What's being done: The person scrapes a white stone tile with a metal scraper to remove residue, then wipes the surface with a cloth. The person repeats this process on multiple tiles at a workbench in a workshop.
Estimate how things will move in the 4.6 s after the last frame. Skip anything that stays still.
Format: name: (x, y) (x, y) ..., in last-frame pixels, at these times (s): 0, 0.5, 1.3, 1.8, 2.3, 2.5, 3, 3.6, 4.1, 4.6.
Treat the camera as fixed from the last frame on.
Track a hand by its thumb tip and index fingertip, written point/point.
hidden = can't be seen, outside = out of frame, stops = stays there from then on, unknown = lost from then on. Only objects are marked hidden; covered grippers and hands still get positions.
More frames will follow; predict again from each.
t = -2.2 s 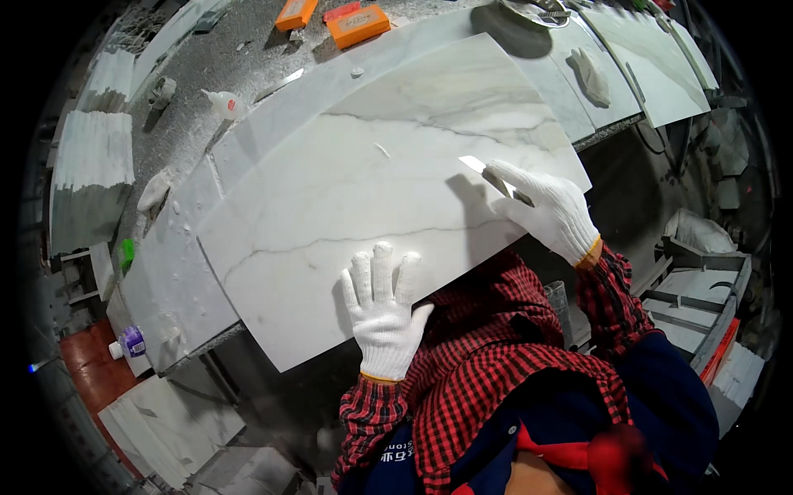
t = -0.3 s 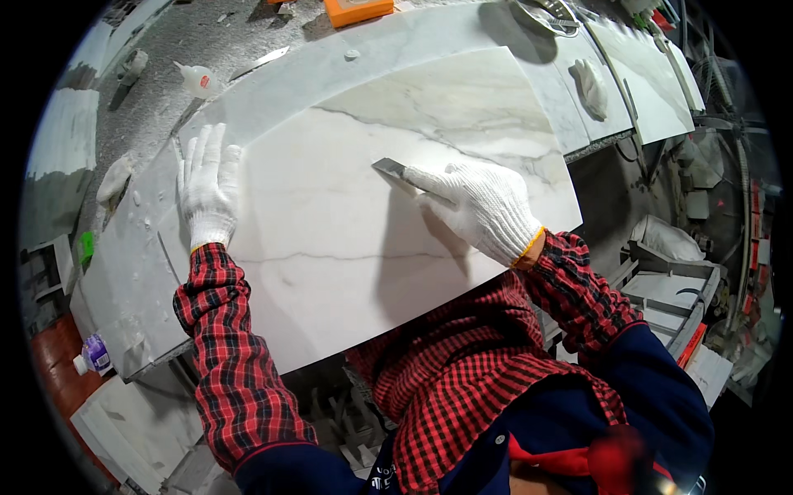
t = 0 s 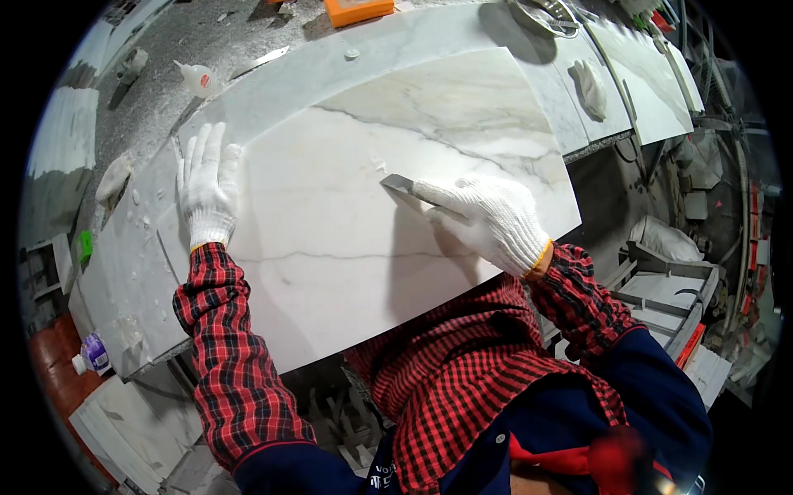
flat metal scraper blade: (404, 187) (405, 181) (551, 16) (535, 20) (549, 29) (515, 59) (413, 140) (408, 141) (411, 160) (359, 199)
left hand: (232, 152)/(219, 129) (231, 154)/(218, 132) (211, 164)/(204, 145) (207, 169)/(200, 153) (210, 163)/(203, 149) (205, 166)/(199, 151) (212, 159)/(204, 146) (215, 154)/(206, 143) (215, 153)/(206, 142) (220, 146)/(210, 135)
right hand: (437, 212)/(421, 184) (441, 204)/(430, 185) (571, 47)/(562, 29) (549, 28)/(541, 21) (562, 49)/(557, 36) (533, 80)/(530, 58) (448, 162)/(431, 131) (440, 164)/(423, 132) (440, 184)/(428, 148) (398, 220)/(375, 190)

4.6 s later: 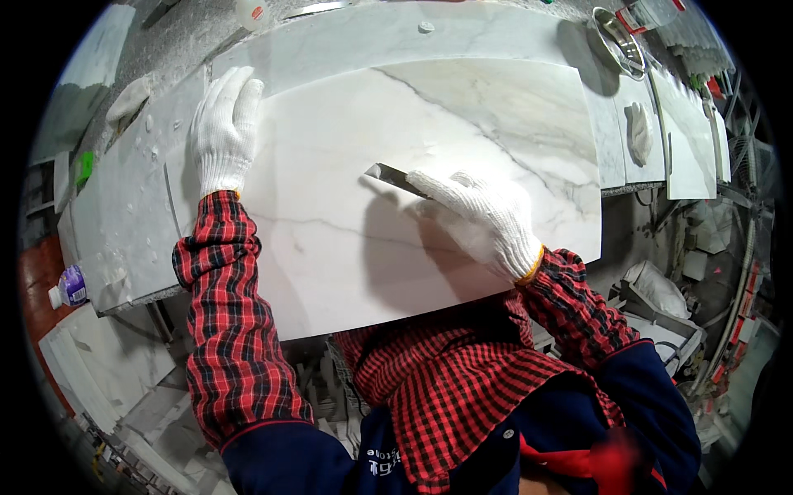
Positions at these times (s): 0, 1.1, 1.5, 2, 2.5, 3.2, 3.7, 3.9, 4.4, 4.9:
flat metal scraper blade: (395, 178) (400, 109) (381, 130) (399, 187) (441, 152) (542, 105) stops
small translucent glue bottle with red label: (252, 12) (252, 12) (252, 12) (252, 12) (252, 12) (252, 12) (223, 42) (279, 169) (343, 181) (342, 173)
left hand: (254, 87)/(245, 73) (258, 85)/(249, 71) (258, 84)/(250, 70) (259, 79)/(251, 67) (252, 83)/(246, 72) (274, 33)/(234, 31) (235, 47)/(226, 52) (286, 177)/(278, 171) (336, 188)/(318, 187) (332, 181)/(320, 184)
right hand: (430, 209)/(415, 173) (423, 146)/(416, 108) (412, 150)/(409, 136) (444, 211)/(420, 186) (476, 188)/(459, 162) (554, 140)/(555, 116) (551, 135)/(555, 116) stops

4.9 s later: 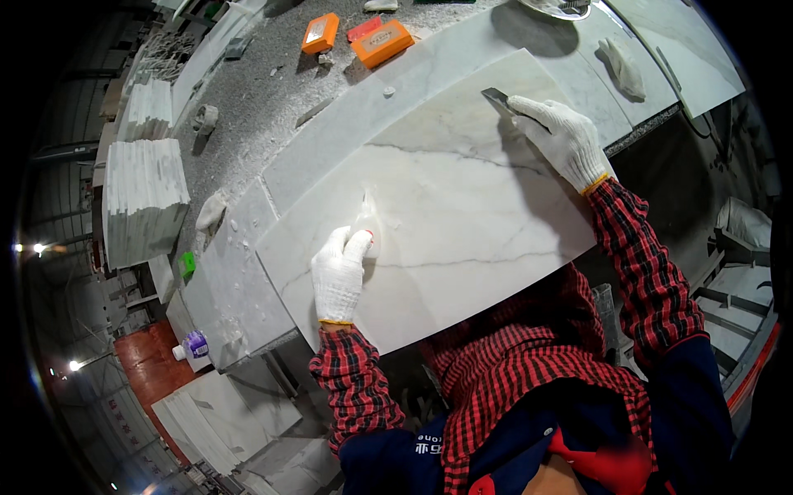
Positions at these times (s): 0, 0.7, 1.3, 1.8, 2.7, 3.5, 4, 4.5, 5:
small translucent glue bottle with red label: (365, 226) (365, 223) (373, 262) (389, 267) (391, 267) (422, 234) (422, 225) (396, 229) (255, 161)
left hand: (363, 234)/(361, 238) (361, 230)/(357, 231) (371, 265)/(370, 259) (384, 275)/(384, 272) (384, 274)/(384, 272) (415, 242)/(410, 241) (412, 232)/(409, 234) (387, 232)/(393, 229) (266, 158)/(263, 153)

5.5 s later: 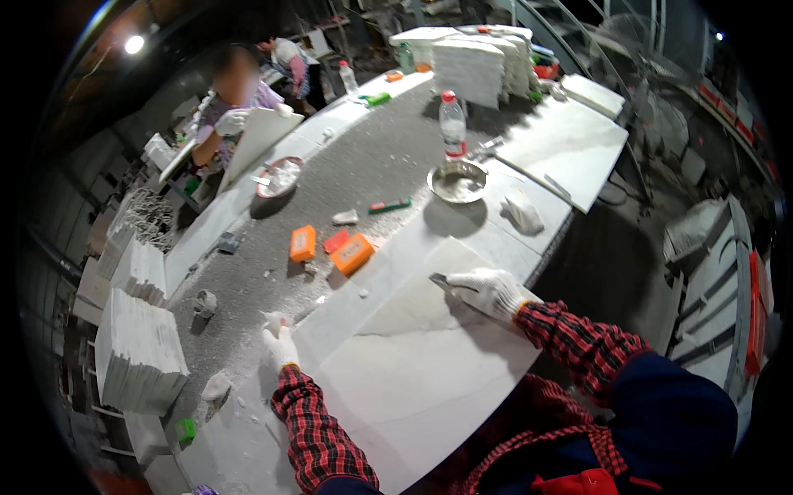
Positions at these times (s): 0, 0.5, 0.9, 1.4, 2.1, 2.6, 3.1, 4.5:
flat metal scraper blade: (442, 281) (436, 286) (461, 181) (453, 188) (414, 292) (370, 322) (415, 281) (411, 279)
left hand: (283, 324)/(269, 329) (301, 436)/(279, 426) (309, 439)/(287, 431) (310, 441)/(289, 433) (311, 436)/(287, 428) (311, 432)/(290, 423) (351, 396)/(321, 375) (341, 365)/(330, 343)
right hand: (460, 292)/(453, 280) (453, 283)/(442, 273) (473, 184)/(462, 179) (463, 186)/(453, 183) (436, 283)/(426, 281) (397, 318)/(379, 313) (435, 278)/(427, 270) (432, 278)/(423, 269)

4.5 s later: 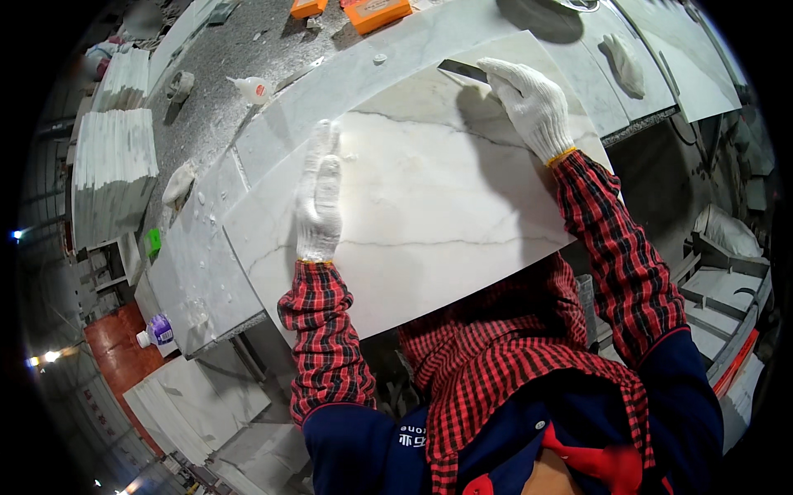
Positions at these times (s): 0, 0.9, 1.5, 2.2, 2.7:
flat metal scraper blade: (465, 71) (464, 69) (465, 69) (465, 68) (431, 88)
left hand: (328, 164)/(321, 128) (289, 134)/(303, 105) (321, 139)/(341, 113) (286, 171)/(304, 139) (345, 206)/(353, 173)
right hand: (495, 80)/(485, 65) (494, 77)/(487, 61) (496, 77)/(485, 61) (495, 77)/(488, 61) (463, 98)/(453, 86)

